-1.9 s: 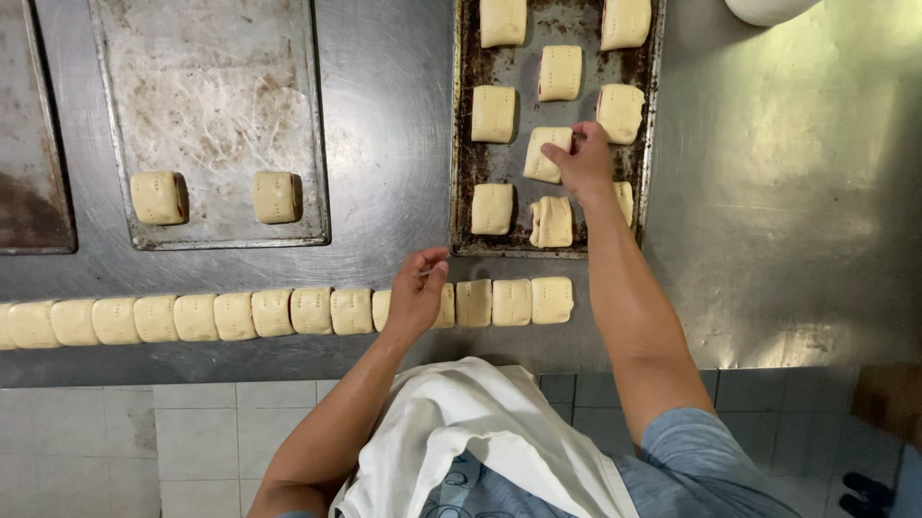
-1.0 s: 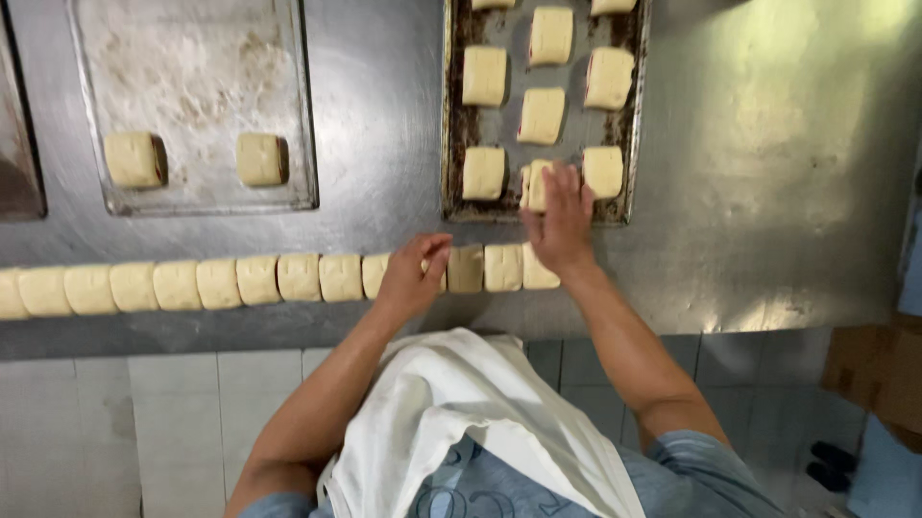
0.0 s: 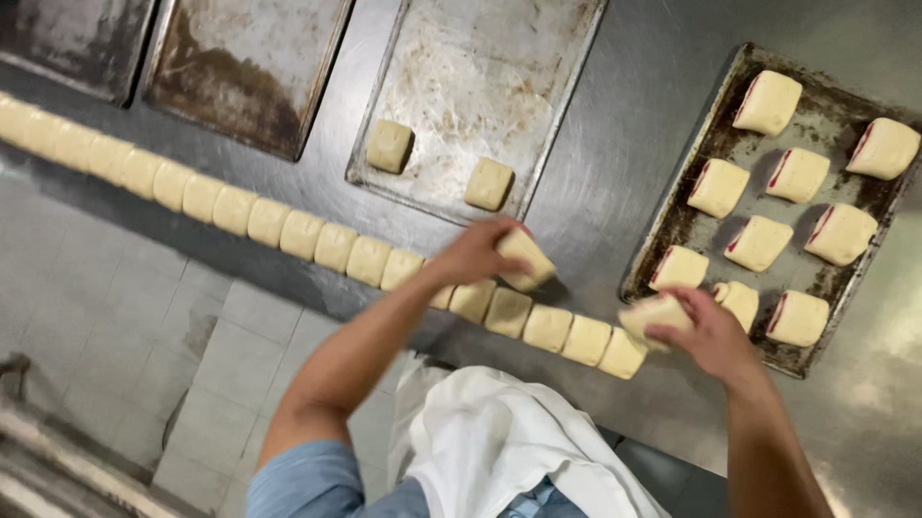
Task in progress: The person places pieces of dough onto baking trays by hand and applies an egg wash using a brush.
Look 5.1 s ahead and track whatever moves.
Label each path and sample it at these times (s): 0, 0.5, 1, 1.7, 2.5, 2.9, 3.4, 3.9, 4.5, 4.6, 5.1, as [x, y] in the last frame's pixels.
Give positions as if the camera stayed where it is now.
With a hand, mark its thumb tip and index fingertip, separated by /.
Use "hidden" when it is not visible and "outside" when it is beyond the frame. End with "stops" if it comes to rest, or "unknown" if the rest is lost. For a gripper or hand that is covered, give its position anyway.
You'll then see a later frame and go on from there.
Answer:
filled dough piece: [655, 317] [531, 103] [532, 98] stops
filled dough piece: [524, 259] [420, 69] [435, 84] [422, 55] stops
filled dough piece: [624, 354] [624, 354] [624, 354] [620, 357] [594, 150] [567, 22] stops
filled dough piece: [586, 341] [586, 341] [586, 341] [591, 345] [465, 50] outside outside outside stops
filled dough piece: [547, 328] [547, 328] [547, 328] [547, 328] [547, 328] [547, 328] [547, 328] [547, 328] [549, 334] [550, 344] [525, 212]
filled dough piece: [507, 312] [507, 312] [507, 312] [507, 312] [507, 312] [507, 312] [507, 312] [507, 312] [525, 326] [521, 336] [467, 144]
left hand: [528, 269]/[527, 240] [427, 86]/[439, 55] [436, 92]/[458, 68] [584, 356]/[589, 327] [465, 77]/[469, 37] [457, 10]/outside outside [499, 211]/[505, 206] [518, 335]/[531, 320] [514, 339]/[528, 317] [468, 155]/[483, 124]
right hand: [650, 330]/[657, 292] [532, 126]/[542, 98] [535, 123]/[552, 77] [621, 373]/[628, 327] [594, 174]/[612, 138] [567, 45]/[582, 17] [576, 41]/[601, 9] [567, 343]/[590, 309] [548, 354]/[560, 325] [546, 355]/[559, 336] [520, 234]/[540, 195]

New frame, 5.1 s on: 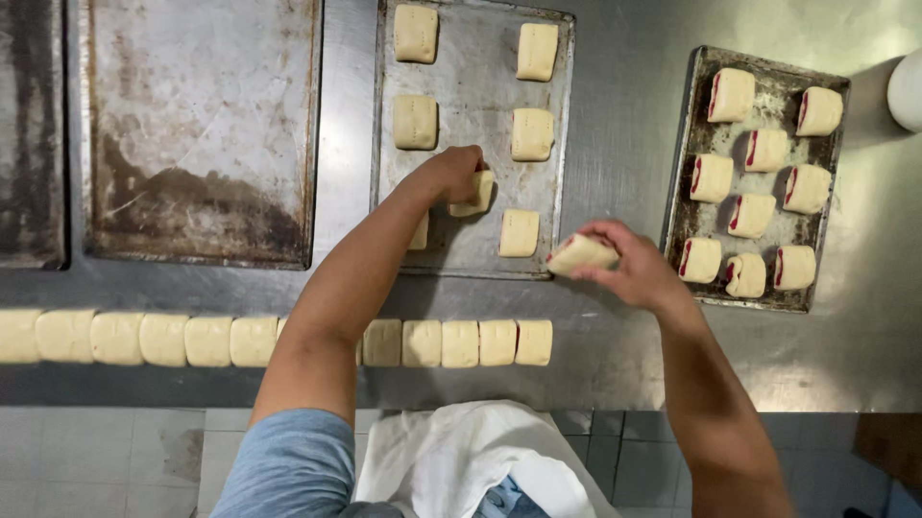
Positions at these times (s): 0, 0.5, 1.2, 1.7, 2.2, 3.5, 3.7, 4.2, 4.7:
silver baking tray: [470, 140] [470, 140] [470, 140] [472, 141] [518, 161] [480, 127] stops
filled dough piece: [581, 256] [490, 101] [582, 110] stops
filled dough piece: [473, 193] [475, 188] [567, 201] stops
filled dough piece: [533, 342] [533, 342] [533, 342] [533, 342] [533, 342] [530, 354] [543, 358] [407, 292] [260, 224]
filled dough piece: [497, 342] [497, 342] [497, 342] [497, 342] [497, 342] [503, 351] [499, 362] [211, 280] [121, 203]
left hand: [475, 202]/[477, 167] [473, 208]/[477, 171] [446, 317]/[451, 307] [362, 216]/[357, 210] [410, 229]/[408, 226] [516, 343]/[511, 321] [495, 372]/[504, 343] [236, 293]/[228, 248] [152, 228]/[166, 190]
right hand: [575, 275]/[579, 232] [486, 116]/[482, 82] [538, 291]/[546, 278] [544, 245]/[548, 248] [589, 267]/[591, 269] [526, 363]/[533, 339] [538, 366]/[550, 335] [403, 307]/[420, 264] [268, 242]/[276, 208]

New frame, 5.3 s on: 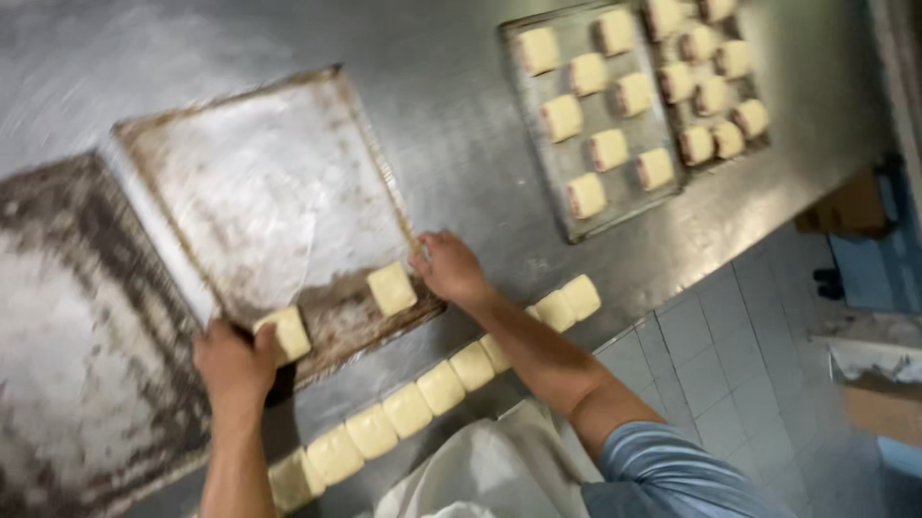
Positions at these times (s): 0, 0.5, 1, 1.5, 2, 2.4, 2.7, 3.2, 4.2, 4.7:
brown-stained baking tray: [281, 237] [319, 209] [319, 212] [329, 207] stops
filled dough piece: [581, 296] [581, 296] [537, 315] [490, 335] [496, 336] [395, 187] [383, 183] stops
filled dough piece: [556, 311] [526, 323] [497, 335] [467, 347] [457, 356] [277, 240] [271, 235] stops
filled dough piece: [540, 325] [540, 325] [540, 325] [540, 325] [540, 325] [540, 325] [540, 325] [540, 325] [408, 183] [356, 110]
filled dough piece: [497, 351] [497, 351] [497, 351] [497, 351] [497, 351] [497, 351] [497, 351] [497, 351] [305, 257] [236, 151]
left hand: [269, 327]/[236, 324] [248, 295]/[245, 296] [310, 316]/[302, 325] [460, 362]/[448, 329] [457, 372]/[447, 330] [294, 250]/[287, 226] [286, 243]/[282, 218] [360, 353]/[358, 349] [315, 278]/[295, 239] [247, 163]/[237, 141]
right hand: [412, 264]/[422, 245] [446, 248]/[446, 246] [450, 312]/[449, 305] [492, 351]/[481, 315] [506, 346]/[481, 312] [403, 201]/[382, 174] [390, 195]/[377, 170] [433, 364]/[409, 340] [405, 205]/[391, 177] [359, 122]/[342, 102]

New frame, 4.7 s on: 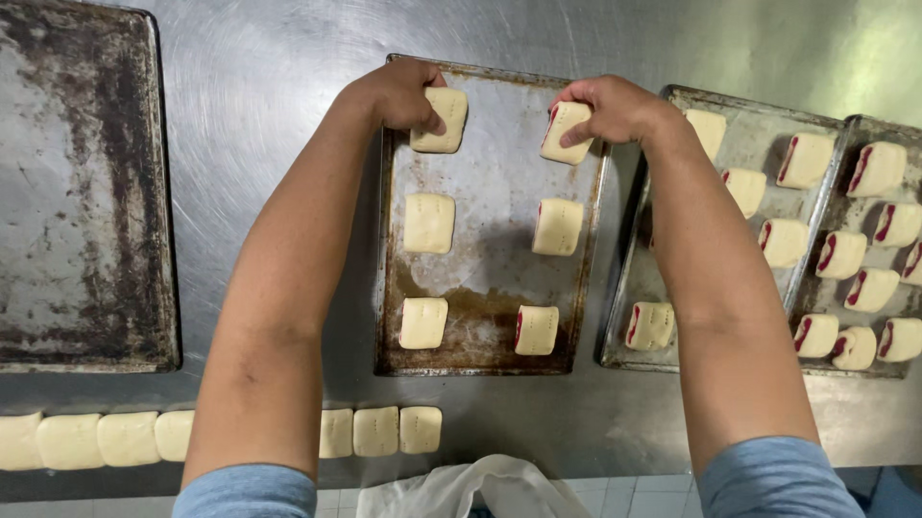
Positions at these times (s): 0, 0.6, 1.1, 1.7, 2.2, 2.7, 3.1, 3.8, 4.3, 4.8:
dark mottled baking tray: [79, 187] [79, 187] [79, 187] [79, 187] [79, 187] [79, 187] [79, 187] [79, 187] [122, 167] [73, 205]
filled dough piece: [439, 119] [444, 146] [440, 128] [434, 103] stops
filled dough piece: [419, 429] [419, 429] [408, 414] [493, 303] [421, 262] stops
filled dough piece: [376, 432] [376, 432] [380, 407] [384, 432] [487, 223] [499, 176] [466, 147] stops
left hand: [440, 133]/[441, 103] [437, 161]/[419, 153] [376, 415]/[373, 384] [385, 439]/[383, 411] [478, 234]/[485, 189] [496, 169]/[496, 132] [252, 326]/[243, 315] outside outside outside
right hand: [565, 145]/[557, 114] [508, 329]/[506, 312] [411, 428]/[411, 396] [486, 299]/[484, 260] [512, 309]/[523, 275] [522, 426]/[530, 402] [500, 481]/[510, 456] [420, 517]/[425, 499] [249, 333]/[265, 328] [288, 357]/[297, 354]

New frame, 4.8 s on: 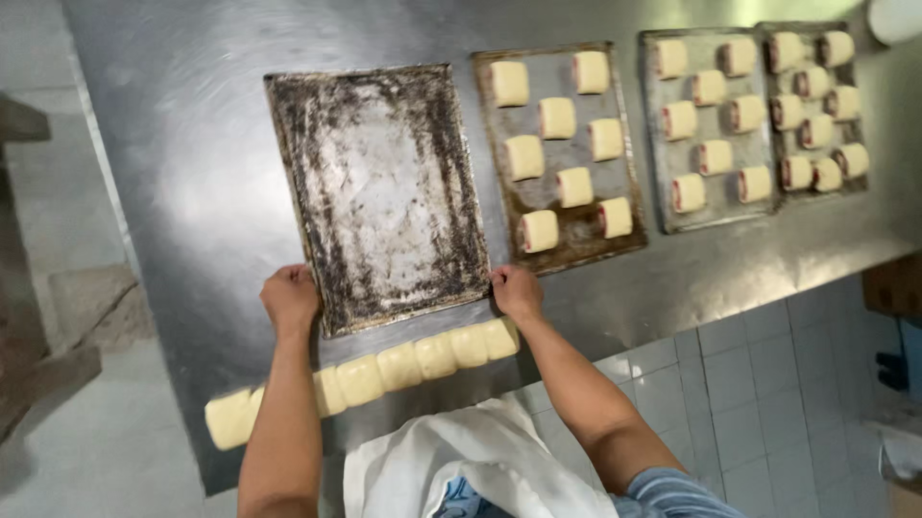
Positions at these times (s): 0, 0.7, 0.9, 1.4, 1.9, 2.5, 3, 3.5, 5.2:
filled dough piece: [498, 338] [480, 336] [480, 341] [490, 293] [466, 262] stops
filled dough piece: [468, 345] [453, 344] [449, 346] [416, 325] [353, 292] [351, 282] stops
filled dough piece: [435, 355] [435, 355] [435, 355] [435, 355] [435, 355] [415, 351] [433, 329] [447, 182] [449, 175]
filled dough piece: [399, 367] [399, 367] [399, 367] [399, 367] [399, 367] [387, 361] [385, 353] [336, 195] [337, 192]
filled dough piece: [360, 380] [360, 380] [360, 380] [360, 380] [360, 380] [360, 380] [360, 380] [360, 380] [409, 211]
filled dough piece: [327, 391] [327, 391] [327, 391] [327, 391] [327, 391] [327, 391] [327, 391] [327, 391] [300, 384]
left hand: [307, 270]/[304, 270] [467, 359]/[453, 325] [449, 364]/[447, 341] [417, 340]/[415, 317] [356, 298]/[357, 278] [398, 370]/[387, 346] [380, 369]/[382, 344] [339, 206]/[343, 181] [301, 398]/[290, 374]
right hand: [496, 274]/[497, 274] [496, 353]/[493, 315] [489, 353]/[491, 324] [493, 306]/[483, 283] [463, 271]/[454, 252] [428, 368]/[417, 333] [438, 342]/[430, 321] [453, 192]/[441, 174] [415, 213]/[405, 199]

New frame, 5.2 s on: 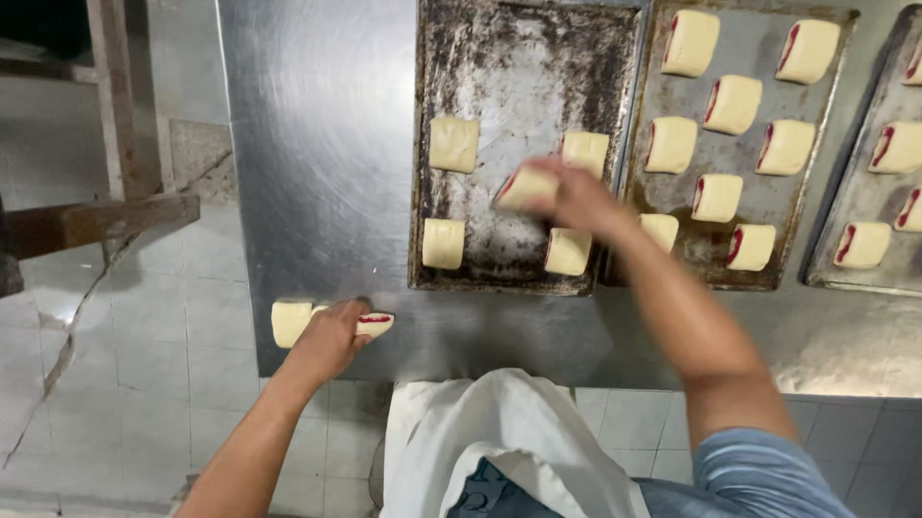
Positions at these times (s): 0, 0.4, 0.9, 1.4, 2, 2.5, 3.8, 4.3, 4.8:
filled dough piece: [527, 189] [595, 67] [602, 54] stops
filled dough piece: [372, 325] [381, 302] [453, 105] [471, 37] [479, 39] stops
filled dough piece: [321, 311] [321, 311] [321, 311] [321, 311] [321, 311] [335, 358] [521, 206] stops
filled dough piece: [290, 322] [290, 322] [290, 322] [293, 323] [296, 324] [300, 354] [545, 117] [594, 129] [633, 247]
left hand: [369, 339]/[365, 314] [386, 313]/[383, 280] [452, 124]/[454, 95] [478, 33]/outside [303, 325]/[300, 294] [298, 365]/[289, 345] [541, 121]/[551, 90] [574, 130]/[588, 94] [698, 421]/[703, 407]
right hand: [535, 194]/[526, 170] [593, 77]/[590, 43] [589, 154]/[593, 129] [566, 312]/[569, 281] [361, 336]/[349, 296] [339, 365]/[328, 343] [557, 385]/[568, 359] [586, 470]/[598, 450] outside

